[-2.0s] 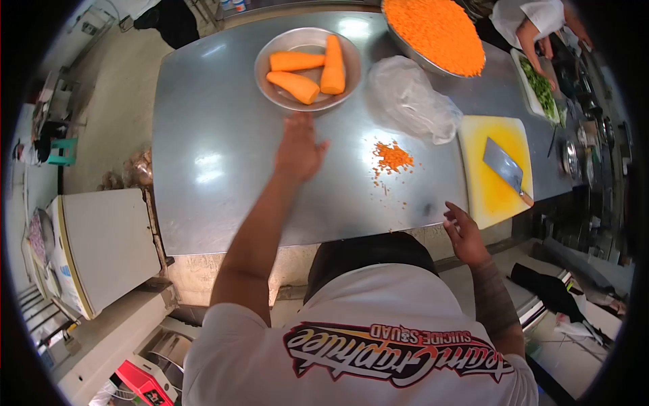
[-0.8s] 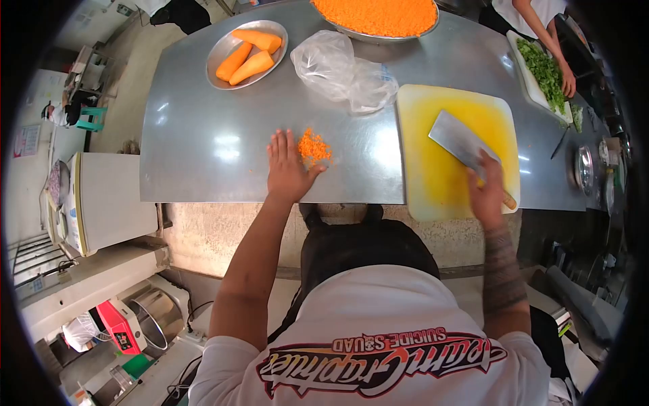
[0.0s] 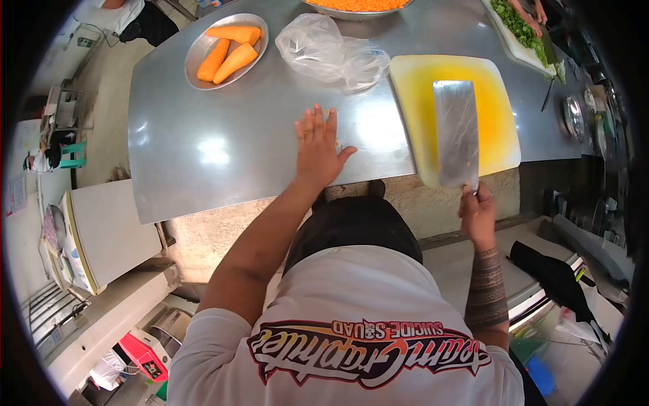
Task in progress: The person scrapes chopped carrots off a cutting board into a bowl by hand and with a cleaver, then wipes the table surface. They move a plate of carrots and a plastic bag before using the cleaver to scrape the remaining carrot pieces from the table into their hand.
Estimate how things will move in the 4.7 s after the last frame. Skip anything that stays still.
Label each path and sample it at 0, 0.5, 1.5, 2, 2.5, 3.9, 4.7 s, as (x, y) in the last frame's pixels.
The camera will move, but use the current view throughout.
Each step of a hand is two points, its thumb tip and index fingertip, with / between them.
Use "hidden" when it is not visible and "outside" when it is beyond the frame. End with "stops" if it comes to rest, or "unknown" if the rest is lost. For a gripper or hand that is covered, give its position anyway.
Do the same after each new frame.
cleaver with wooden handle: (456, 137) (407, 166) (350, 117) (473, 179) (447, 150) (445, 129) (387, 129)
small pile of diced carrot: (322, 133) (319, 133) (331, 113) (401, 111) (465, 117) stops
left hand: (356, 150)/(331, 111) (289, 163)/(257, 135) (358, 131)/(341, 100) (467, 116)/(459, 96) (294, 108)/(278, 97) (455, 97)/(430, 56) (261, 170)/(234, 175)
right hand: (464, 189)/(463, 189) (415, 210)/(412, 213) (345, 185)/(349, 184) (487, 219)/(484, 217) (468, 196)/(466, 192) (455, 165)/(453, 157) (419, 161)/(418, 160)

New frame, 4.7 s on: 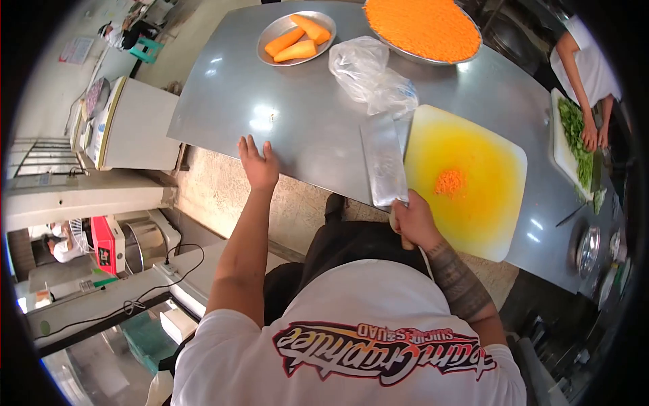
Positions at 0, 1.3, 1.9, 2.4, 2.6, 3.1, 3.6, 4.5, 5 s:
cleaver with wooden handle: (384, 162) (527, 191) (502, 181) (452, 161) (437, 161) (427, 162) (418, 156) (419, 163) (413, 159)
yellow cutting board: (464, 181) (462, 186) (431, 172) (389, 157) stops
left hand: (268, 143)/(249, 136) (389, 220)/(386, 189) (356, 210)/(353, 170) (334, 158)/(330, 154) (361, 148)/(358, 145) (281, 219)/(289, 214) (349, 162)/(347, 158) (345, 170)/(335, 169) (333, 133)/(332, 133)
right hand: (395, 202)/(396, 201) (517, 230)/(516, 223) (495, 217)/(492, 214) (454, 205)/(459, 209) (440, 208)/(445, 213) (431, 212)/(439, 212) (429, 207)/(437, 206) (424, 228)/(435, 208) (418, 218)/(426, 206)

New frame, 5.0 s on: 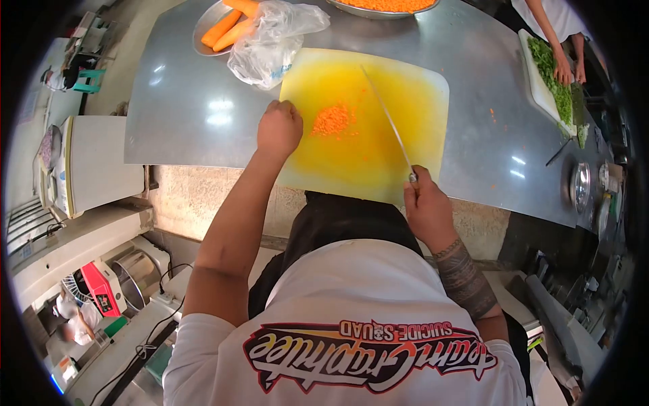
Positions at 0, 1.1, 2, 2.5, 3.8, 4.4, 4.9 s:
cleaver with wooden handle: (389, 122) (326, 102) (311, 125) (344, 118) (335, 136) (404, 166) (449, 150)
left hand: (293, 112)/(292, 112) (316, 112)/(322, 112) (302, 128)/(308, 123) (295, 131)/(294, 118) (311, 152)/(308, 128) (387, 161)/(398, 133) (319, 95)/(302, 61)
right hand: (408, 186)/(414, 170) (352, 159)/(358, 150) (340, 175)/(345, 158) (385, 167)/(383, 149) (383, 175)/(383, 160) (442, 202)/(438, 189) (461, 218)/(470, 199)

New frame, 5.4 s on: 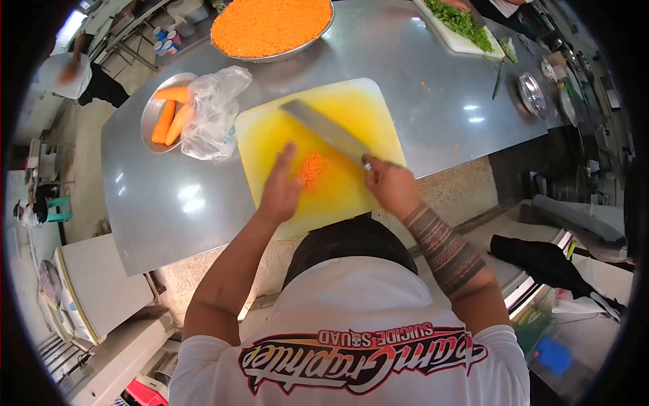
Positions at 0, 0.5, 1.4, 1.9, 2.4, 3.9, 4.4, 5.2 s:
cleaver with wooden handle: (328, 132) (385, 112) (421, 172) (412, 174) (408, 168) (276, 85) (386, 132) (405, 157)
large metal bowl of diced carrots: (272, 25) (272, 25) (271, 22) (274, 43) (273, 54) stops
small pile of diced carrot: (311, 170) (311, 170) (311, 170) (311, 170) (311, 170) (287, 107) hidden hidden
left hand: (303, 177)/(293, 147) (314, 142)/(307, 121) (280, 51)/(283, 54) (263, 84)/(265, 89) (289, 150)/(271, 131) (307, 106)/(263, 80) (268, 36)/(234, 17) (262, 88)/(232, 69)
right hand: (370, 177)/(368, 162) (412, 162)/(414, 145) (420, 231)/(423, 225) (424, 224)/(418, 227) (415, 207)/(414, 207) (323, 163)/(312, 143) (409, 188)/(400, 174) (415, 207)/(412, 200)

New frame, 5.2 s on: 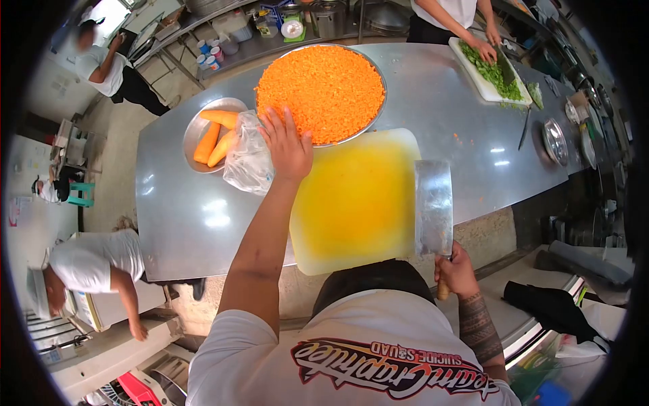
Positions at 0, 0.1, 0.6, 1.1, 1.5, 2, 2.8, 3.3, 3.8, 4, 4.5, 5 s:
cleaver with wooden handle: (434, 210) (434, 212) (398, 181) (353, 191) (317, 233) (328, 181) (433, 219) (413, 177) (412, 180) (415, 189) (430, 183) (414, 190)
left hand: (311, 131)/(284, 108) (311, 146)/(285, 123) (313, 168)/(287, 150) (330, 231)/(304, 206) (324, 246)/(287, 236) (361, 209)/(319, 178) (287, 173)/(286, 159) (297, 260)/(299, 243) (289, 259)/(287, 256) (246, 203)/(244, 202) (315, 205)/(309, 201) (333, 145)/(324, 147)
right hand: (438, 257)/(436, 250) (437, 254)/(435, 249) (402, 219)/(403, 215) (374, 225)/(371, 216) (353, 259)/(353, 250) (367, 243)/(364, 234) (433, 261)/(432, 256) (428, 217)/(426, 212) (439, 212)/(433, 206) (445, 219)/(439, 213) (460, 214)/(454, 208) (444, 222)/(440, 219)

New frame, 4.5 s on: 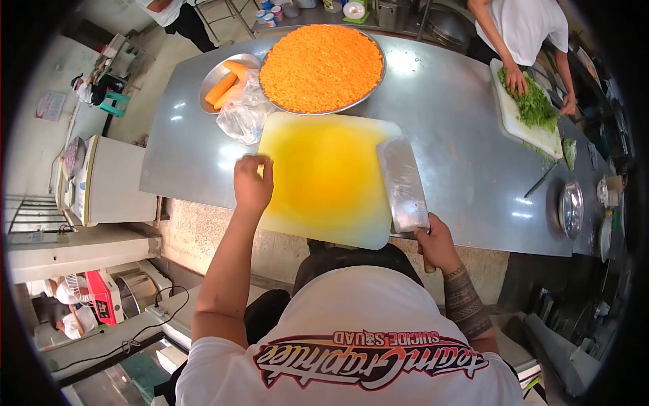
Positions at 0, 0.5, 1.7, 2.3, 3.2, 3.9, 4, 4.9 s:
cleaver with wooden handle: (404, 188) (384, 188) (334, 179) stops
clear plastic bag: (244, 110) (244, 110) (244, 110) (244, 110) (247, 106) (234, 164) (236, 169) (404, 214)
left hand: (270, 164)/(266, 158) (305, 115)/(298, 115) (197, 191)/(199, 167) (246, 244)/(260, 244) (254, 139)/(249, 124) (226, 187)/(223, 186) (235, 199)/(235, 201) (299, 202)/(304, 192)
right hand: (417, 228)/(415, 221) (396, 230)/(396, 226) (431, 132)/(447, 139) (345, 274)/(341, 256) (363, 286)/(367, 268) (299, 247)/(299, 220) (271, 242)/(269, 205) (417, 253)/(420, 228)

